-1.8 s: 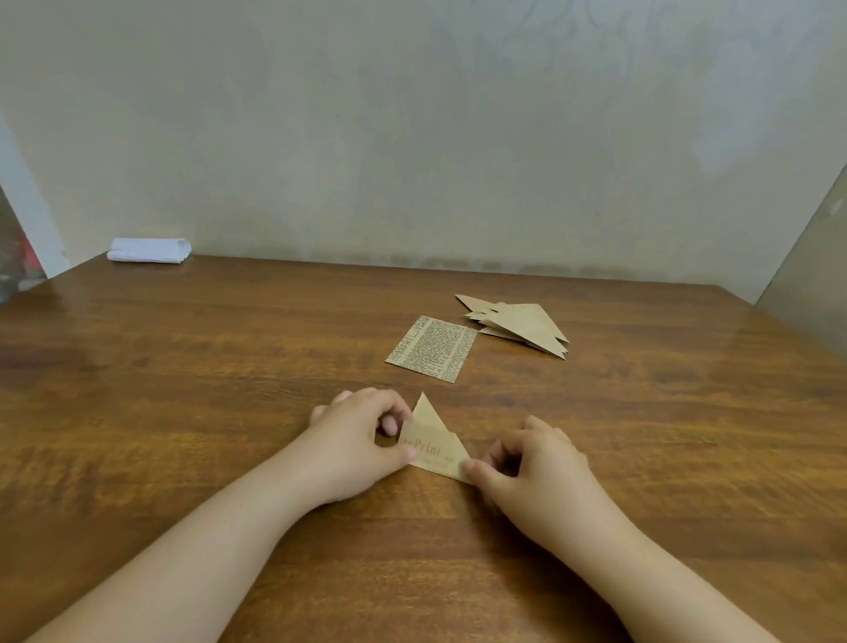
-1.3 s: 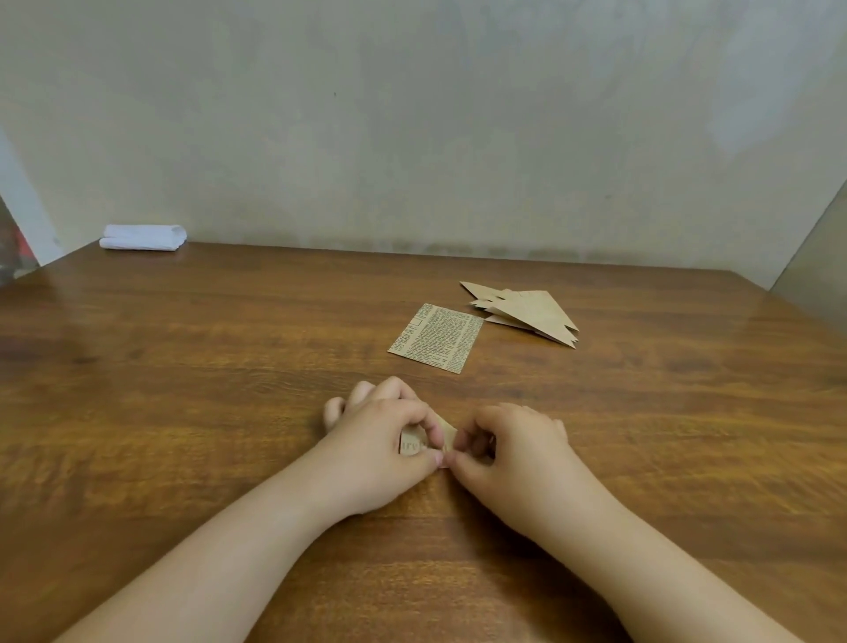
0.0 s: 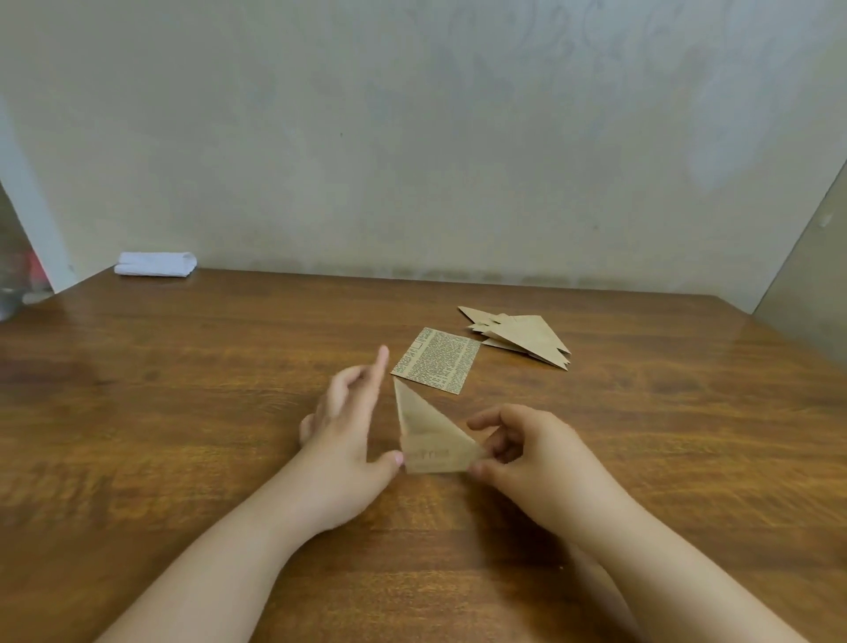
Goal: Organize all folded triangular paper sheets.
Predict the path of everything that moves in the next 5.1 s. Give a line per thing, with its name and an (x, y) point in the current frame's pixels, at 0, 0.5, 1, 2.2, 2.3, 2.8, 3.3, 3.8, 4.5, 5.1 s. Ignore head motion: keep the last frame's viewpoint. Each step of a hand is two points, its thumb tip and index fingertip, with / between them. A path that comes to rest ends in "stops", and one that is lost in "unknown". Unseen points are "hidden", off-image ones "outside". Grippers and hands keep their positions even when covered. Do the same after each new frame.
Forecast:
plain brown folded paper triangle: (429, 439) (446, 473) (437, 474) (477, 413) (527, 343) (507, 328) (531, 340) stops
newsprint-patterned paper sheet: (437, 359) (437, 359) (437, 359) (437, 359) (437, 359) (437, 359) (435, 397) (480, 431) (426, 478) (454, 416)
left hand: (406, 446)/(395, 339) (441, 485)/(443, 496) (426, 479)/(437, 467) (383, 450)/(412, 429) (405, 427)/(424, 410) (421, 375)/(434, 355) (402, 379)/(393, 352) (444, 426)/(438, 394) (418, 441)/(433, 385) (412, 355)/(404, 330)
right hand: (472, 460)/(467, 436) (494, 473)/(466, 478) (457, 483)/(476, 497) (510, 420)/(517, 424) (556, 368)/(565, 368) (493, 334)/(502, 325) (422, 413)/(420, 340) (462, 440)/(469, 393) (535, 470)/(479, 401) (501, 433)/(489, 413)

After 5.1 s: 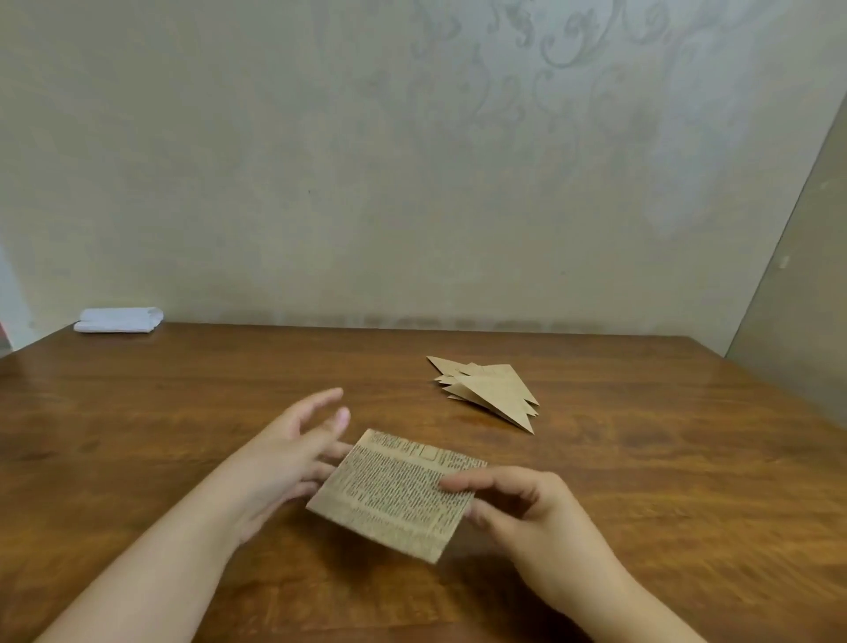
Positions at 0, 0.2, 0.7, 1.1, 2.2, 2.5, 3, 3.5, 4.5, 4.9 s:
newsprint-patterned paper sheet: (398, 492) (427, 436) (381, 433) (381, 427) (367, 514) (384, 532) (387, 537) (397, 531) (399, 536) (400, 539)
left hand: (358, 422)/(357, 392) (377, 489)/(402, 391) (418, 507)/(416, 453) (402, 464)/(403, 450) (397, 482)/(404, 449) (406, 463)/(398, 474) (412, 510)/(412, 482) stops
right hand: (451, 508)/(434, 488) (476, 469)/(465, 449) (455, 498)/(443, 460) (459, 468)/(446, 461) (442, 498)/(446, 501) (450, 489)/(450, 489) (441, 501)/(431, 486) (464, 480)/(460, 487) (475, 460)/(478, 498) (449, 492)/(437, 502)

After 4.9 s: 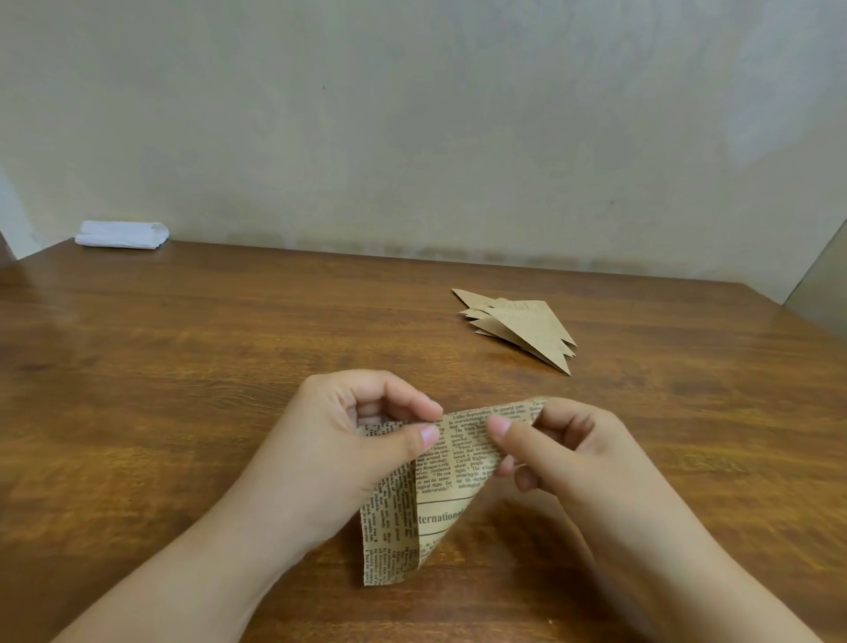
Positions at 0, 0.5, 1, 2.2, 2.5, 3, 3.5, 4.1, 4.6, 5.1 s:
newsprint-patterned paper sheet: (434, 480) (437, 473) (436, 475) (427, 475) (419, 477) (390, 522) (421, 511) (424, 508) (420, 510) (415, 497)
left hand: (442, 443)/(451, 412) (449, 444)/(448, 404) (446, 429)/(447, 405) (435, 430)/(439, 405) (426, 435)/(432, 415) (422, 486)/(427, 478) (434, 454)/(439, 441) (426, 478)/(454, 462) (428, 486)/(451, 470) (427, 495)/(448, 472)
right hand: (492, 430)/(472, 440) (491, 431)/(481, 445) (490, 425)/(475, 439) (524, 398)/(513, 430) (502, 407)/(517, 442) (439, 495)/(477, 522) (442, 490)/(484, 500) (452, 484)/(436, 487) (465, 547)/(415, 543) (417, 516)/(457, 548)

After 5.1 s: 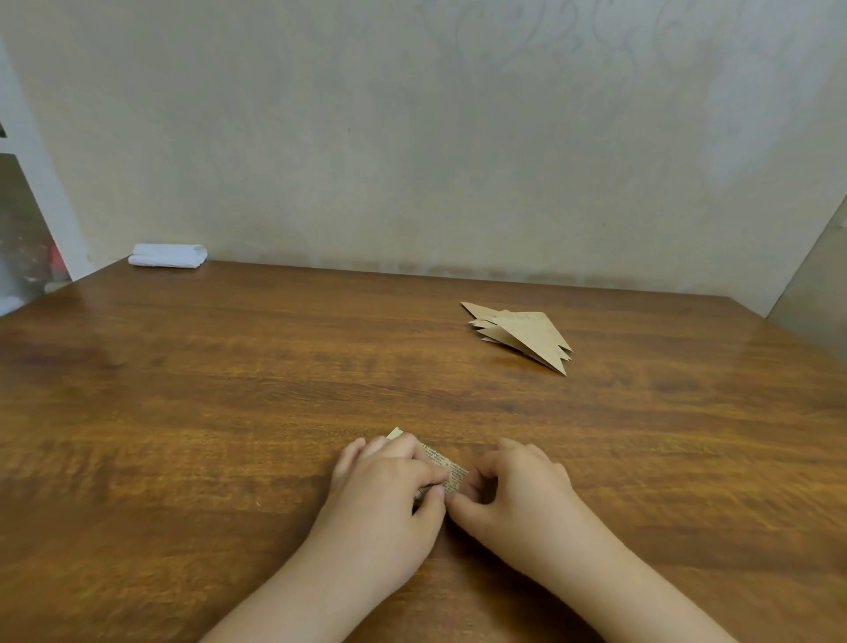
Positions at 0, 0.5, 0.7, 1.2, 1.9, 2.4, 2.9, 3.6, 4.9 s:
newsprint-patterned paper sheet: (435, 468) (447, 481) (449, 480) (435, 472) (408, 477) (409, 479) (413, 477) (422, 413) (448, 346)
left hand: (445, 466)/(462, 450) (443, 462)/(458, 450) (443, 463)/(458, 451) (451, 469)/(460, 452) (387, 489)/(370, 509) (376, 492)/(360, 501) (375, 487)/(361, 492) (438, 378)/(435, 377) (419, 386)/(395, 270)
right hand: (438, 482)/(471, 506) (487, 473)/(512, 505) (515, 472)/(532, 501) (448, 484)/(464, 495) (443, 486)/(469, 499) (480, 481)/(507, 500) (463, 464)/(484, 483) (455, 384)/(466, 309) (475, 394)/(472, 363)

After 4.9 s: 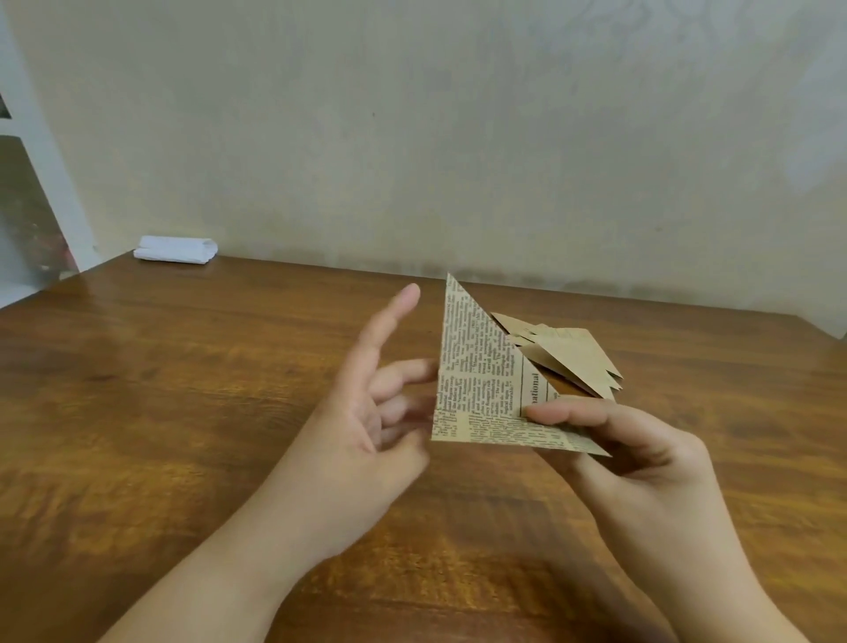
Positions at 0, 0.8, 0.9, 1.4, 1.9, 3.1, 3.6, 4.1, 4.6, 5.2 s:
newsprint-patterned paper sheet: (492, 388) (489, 374) (485, 376) (484, 397) (488, 405) (482, 515) (469, 507) (484, 516) (481, 515) (480, 476)
left hand: (452, 438)/(428, 289) (493, 421)/(493, 374) (475, 415)/(480, 368) (460, 416)/(473, 391) (464, 424)/(469, 408) (488, 519)/(479, 498) (463, 535)/(467, 534) (460, 537)/(463, 536) (457, 535)/(460, 511) (454, 482)/(440, 364)
right hand: (525, 452)/(529, 420) (539, 432)/(530, 404) (541, 433)/(544, 396) (526, 431)/(509, 424) (526, 427)/(507, 439) (498, 494)/(540, 478) (448, 535)/(485, 550) (523, 523)/(544, 548) (545, 524)/(556, 536) (505, 494)/(524, 471)

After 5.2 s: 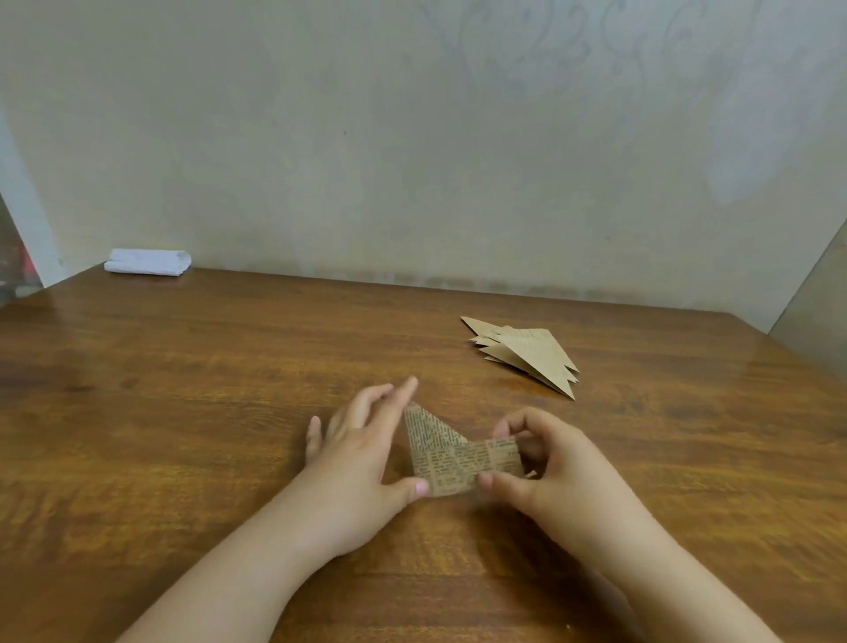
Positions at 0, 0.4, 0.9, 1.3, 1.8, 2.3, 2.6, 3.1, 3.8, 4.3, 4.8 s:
newsprint-patterned paper sheet: (451, 460) (441, 442) (430, 444) (444, 385) (433, 396) (430, 389) (434, 391) (430, 391) (434, 393) (436, 387) (445, 389)
left hand: (429, 468)/(413, 362) (466, 414)/(452, 414) (420, 415)/(410, 407) (447, 417)/(461, 400) (476, 426)/(463, 385) (457, 412)/(461, 385) (457, 418)/(466, 397) (464, 433)/(461, 392) (484, 441)/(467, 398) (477, 447)/(471, 410) (488, 451)/(483, 417)
right hand: (474, 474)/(489, 453) (478, 454)/(506, 435) (449, 495)/(443, 474) (469, 465)/(461, 455) (459, 474)/(449, 472) (481, 459)/(511, 414) (479, 454)/(503, 412) (478, 454)/(487, 425) (474, 441)/(474, 472) (479, 436)/(475, 467) (477, 435)/(474, 465)

